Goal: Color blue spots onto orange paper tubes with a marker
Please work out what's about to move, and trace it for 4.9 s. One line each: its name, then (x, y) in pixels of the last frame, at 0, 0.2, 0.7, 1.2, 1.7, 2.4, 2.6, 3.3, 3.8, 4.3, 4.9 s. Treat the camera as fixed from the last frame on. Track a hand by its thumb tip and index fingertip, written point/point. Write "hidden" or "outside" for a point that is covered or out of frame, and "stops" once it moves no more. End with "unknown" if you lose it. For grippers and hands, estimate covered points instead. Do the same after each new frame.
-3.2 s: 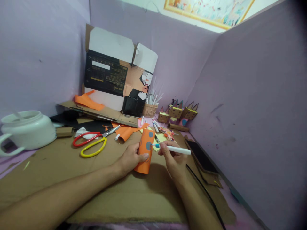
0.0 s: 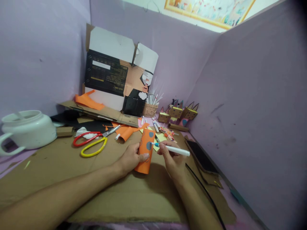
orange paper tube with blue spots: (145, 151) (145, 151) (145, 151) (145, 152) (146, 152) (146, 152) (145, 152) (145, 151) (145, 151) (149, 155) (152, 150)
white marker with blue tip: (172, 149) (171, 149) (172, 149) (172, 150) (172, 149) (170, 149) (173, 150) (172, 149) (173, 149) (167, 142) (171, 138)
left hand: (153, 155)/(151, 149) (153, 155)/(150, 150) (153, 156)/(151, 150) (152, 155)/(150, 150) (152, 156)/(150, 151) (152, 156)/(150, 150) (152, 156)/(150, 150) (153, 156)/(150, 149) (153, 156)/(151, 149) (156, 161)/(152, 154) (157, 167)/(152, 160)
right hand: (160, 144)/(159, 145) (160, 144)/(158, 147) (160, 145)/(159, 149) (160, 145)/(158, 149) (160, 145)/(158, 146) (159, 145)/(158, 147) (161, 144)/(159, 148) (162, 144)/(160, 147) (162, 143)/(160, 146) (159, 139)/(161, 135) (164, 134)/(166, 131)

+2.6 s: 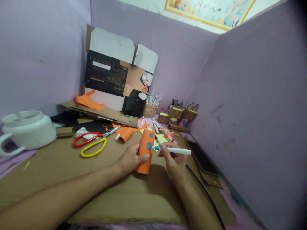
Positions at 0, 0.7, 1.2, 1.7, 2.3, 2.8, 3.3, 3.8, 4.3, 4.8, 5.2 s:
orange paper tube with blue spots: (145, 152) (145, 152) (145, 152) (149, 155) (152, 150) (146, 144) stops
white marker with blue tip: (173, 150) (172, 149) (173, 149) (167, 142) (171, 139) (174, 154) (170, 155) (169, 154) (170, 153) stops
left hand: (152, 156)/(150, 150) (153, 156)/(150, 150) (153, 156)/(151, 150) (156, 162)/(152, 155) (157, 167)/(152, 160) (153, 159)/(148, 153) stops
right hand: (161, 145)/(159, 149) (162, 144)/(160, 148) (162, 143)/(160, 146) (159, 140)/(161, 135) (164, 135)/(166, 131) (165, 147)/(161, 151) (160, 149)/(157, 154) (159, 148)/(157, 152) (160, 147)/(158, 152) (162, 146)/(159, 151) (163, 146)/(160, 151)

